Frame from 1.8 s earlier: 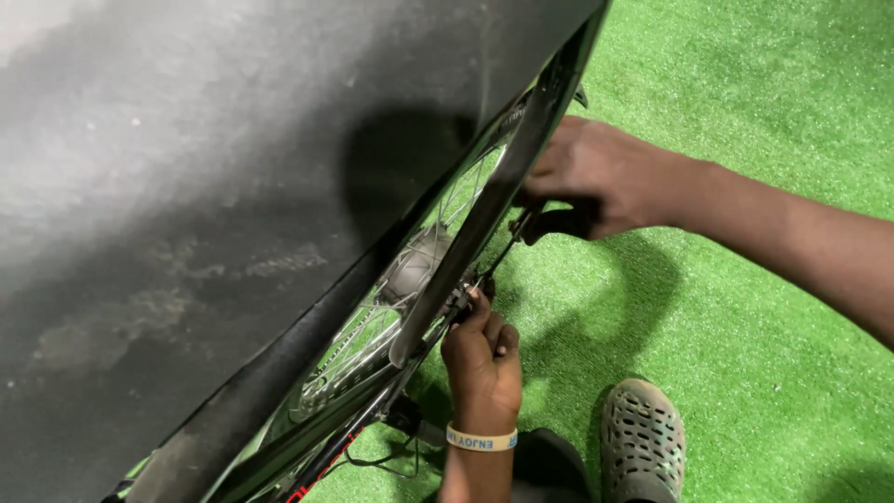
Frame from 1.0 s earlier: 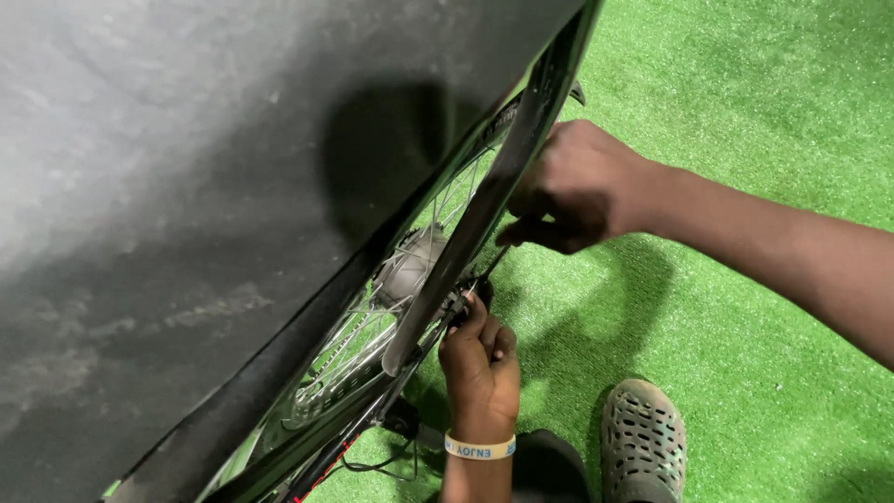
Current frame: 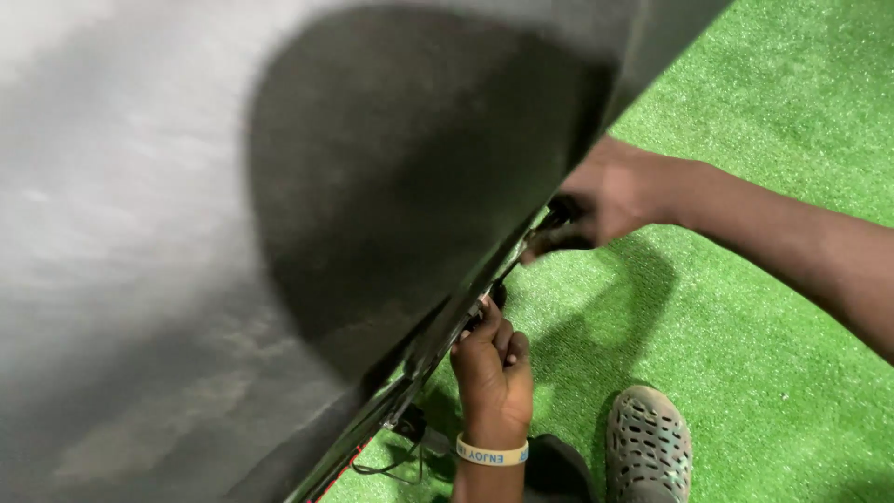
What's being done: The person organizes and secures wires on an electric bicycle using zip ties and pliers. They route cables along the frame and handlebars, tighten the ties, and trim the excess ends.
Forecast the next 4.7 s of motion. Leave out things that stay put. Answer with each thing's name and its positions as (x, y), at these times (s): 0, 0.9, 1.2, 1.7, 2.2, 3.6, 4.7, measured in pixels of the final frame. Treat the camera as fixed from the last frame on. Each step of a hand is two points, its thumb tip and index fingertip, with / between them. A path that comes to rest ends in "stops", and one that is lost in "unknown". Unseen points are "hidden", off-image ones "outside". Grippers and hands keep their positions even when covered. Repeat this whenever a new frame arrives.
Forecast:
silver wrenches: (518, 256) hidden hidden (517, 252) (514, 262) (508, 275) (525, 249)
left hand: (499, 301)/(482, 300) (507, 320)/(479, 319) (508, 320)/(478, 318) (497, 304)/(488, 300) (494, 301)/(487, 296) (492, 302)/(493, 302) outside
right hand: (543, 257)/(527, 220) (546, 274)/(551, 248) (552, 251)/(565, 233) (514, 226)/(510, 224) (515, 253)/(529, 273) (521, 266)/(530, 274) (513, 242)/(524, 235)

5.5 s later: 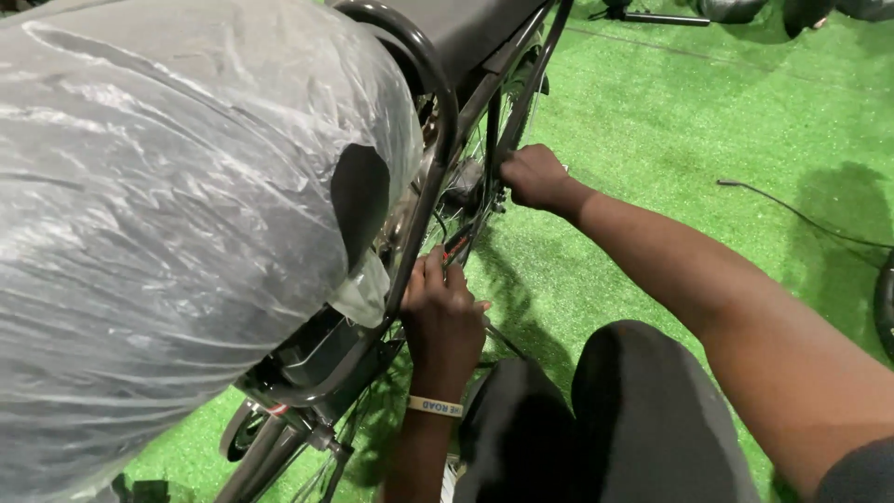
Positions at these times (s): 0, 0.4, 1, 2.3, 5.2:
silver wrenches: hidden hidden hidden (365, 368) outside
black electric bicycle: (314, 384) (314, 384) (314, 384) (314, 384) outside
left hand: (488, 308)/(457, 274) (488, 320)/(463, 291) (380, 368)/(368, 355) (308, 391)/(304, 375) unknown
right hand: (526, 185)/(520, 183) (519, 193)/(508, 181) (509, 189)/(489, 171) (343, 393)/(322, 367) outside

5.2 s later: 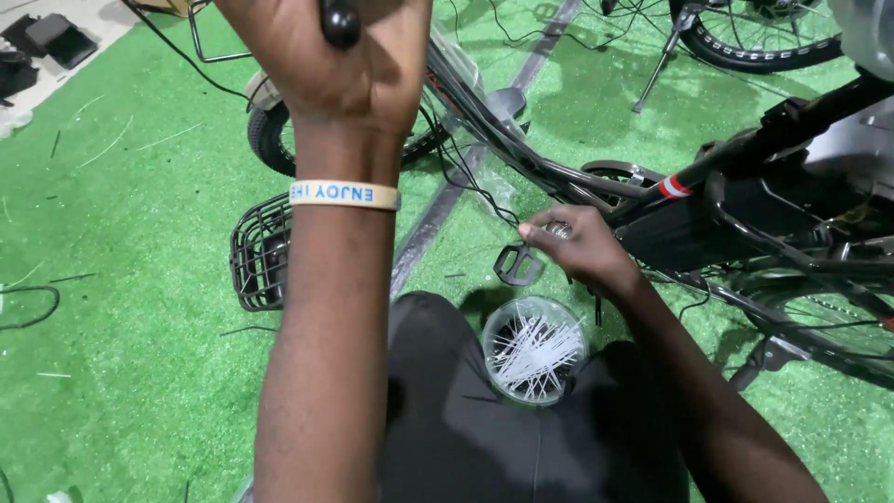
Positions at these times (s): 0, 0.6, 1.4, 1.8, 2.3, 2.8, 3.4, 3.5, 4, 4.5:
silver wrenches: (559, 231) (540, 277) (541, 295) (541, 301) (568, 297) (627, 302) (591, 306) (565, 315) (514, 284) (513, 308)
left hand: outside (529, 208)/(519, 192) (512, 258)/(501, 249) (504, 255)/(493, 244) (515, 283)/(517, 281) (528, 280)/(533, 282) (534, 253)/(521, 242) (530, 252)/(514, 241) (452, 264)/(433, 250) (509, 321)/(508, 324)
right hand: (527, 235)/(525, 229) (509, 267)/(514, 270) (528, 317)/(528, 320) (518, 297)/(518, 307) (540, 272)/(544, 271) (595, 275)/(600, 277) (561, 295)/(574, 288) (543, 313)/(550, 301) (518, 247)/(509, 254) (550, 282)/(551, 279)

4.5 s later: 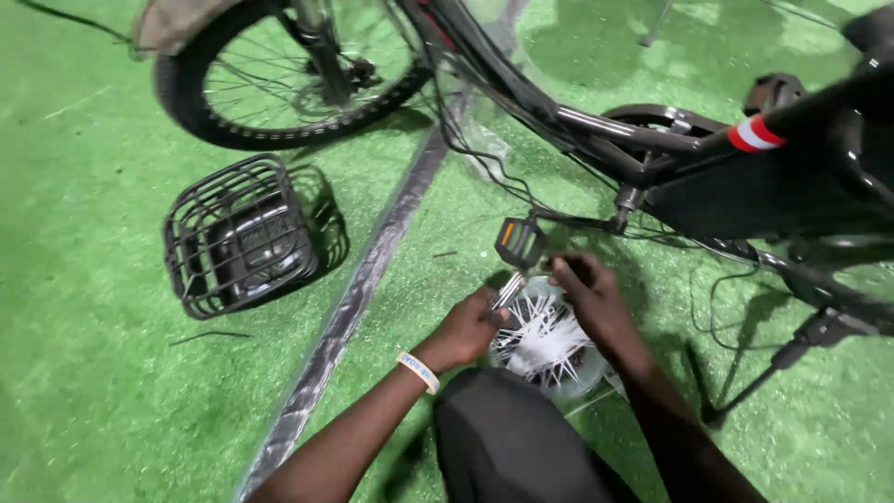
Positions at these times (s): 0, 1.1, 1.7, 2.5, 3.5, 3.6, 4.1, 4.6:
silver wrenches: (507, 292) (519, 325) hidden hidden hidden hidden hidden hidden
clear plastic tub of white zip ties: (548, 340) (519, 333) (405, 369) (369, 396) outside outside hidden hidden
yellow-handled cutting pliers: hidden (635, 327) (425, 370) (378, 394) outside outside hidden hidden
black electric bicycle: (684, 168) (684, 168) (684, 168) (684, 168) (684, 168) (684, 168) (684, 168) (718, 141)
left hand: (506, 312)/(504, 314) (464, 346)/(463, 349) (373, 408)/(376, 412) (360, 445)/(333, 431) outside outside unknown
right hand: (555, 263)/(554, 257) (637, 355)/(642, 311) (438, 341)/(447, 311) (383, 367)/(384, 351) (156, 427)/(214, 406) outside/(7, 439) unknown

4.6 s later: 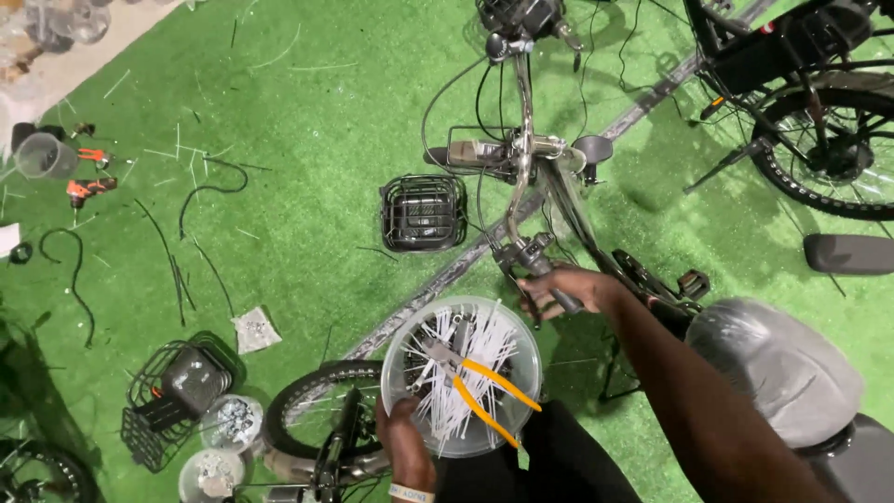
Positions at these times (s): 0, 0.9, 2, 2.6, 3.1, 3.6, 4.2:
clear plastic tub of white zip ties: (461, 377) (406, 316) (423, 324) (444, 329) (473, 370) (554, 438) (586, 438)
yellow-handled cutting pliers: (474, 383) (420, 327) (436, 334) (455, 341) (481, 382) (552, 452) (576, 448)
left hand: (420, 401)/(391, 382) (360, 340)/(318, 334) (378, 348)/(338, 339) (399, 348)/(360, 333) (426, 381)/(428, 378) (544, 383)/(523, 381) (601, 289)/(558, 295)
right hand: (521, 285)/(519, 287) (511, 283)/(512, 285) (511, 285)/(513, 285) (522, 289)/(554, 261) (538, 300)/(588, 271) (596, 438)/(615, 426) (632, 464)/(643, 435)

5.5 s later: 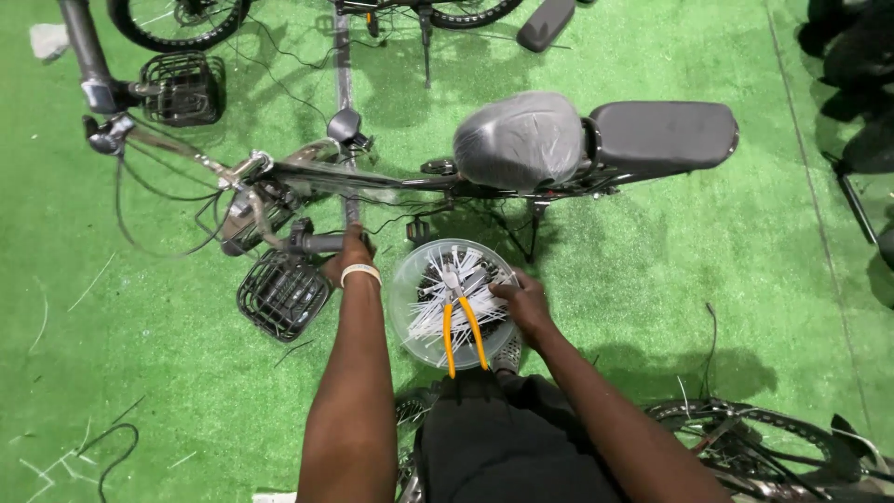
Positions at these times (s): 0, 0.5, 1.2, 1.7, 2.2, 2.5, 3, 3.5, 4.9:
clear plastic tub of white zip ties: (454, 303) (384, 357) (298, 369) (220, 338) (90, 368) outside outside outside outside
yellow-handled cutting pliers: (458, 314) (389, 365) (311, 361) (236, 328) (90, 377) outside outside outside outside
left hand: (357, 228)/(362, 244) (280, 362)/(318, 344) (278, 425)/(287, 411) (203, 386)/(214, 370) (54, 422)/(59, 407) outside outside outside outside
right hand: (488, 291)/(495, 273) (397, 317)/(396, 303) (223, 316)/(226, 303) (160, 289)/(192, 260) outside outside outside outside outside

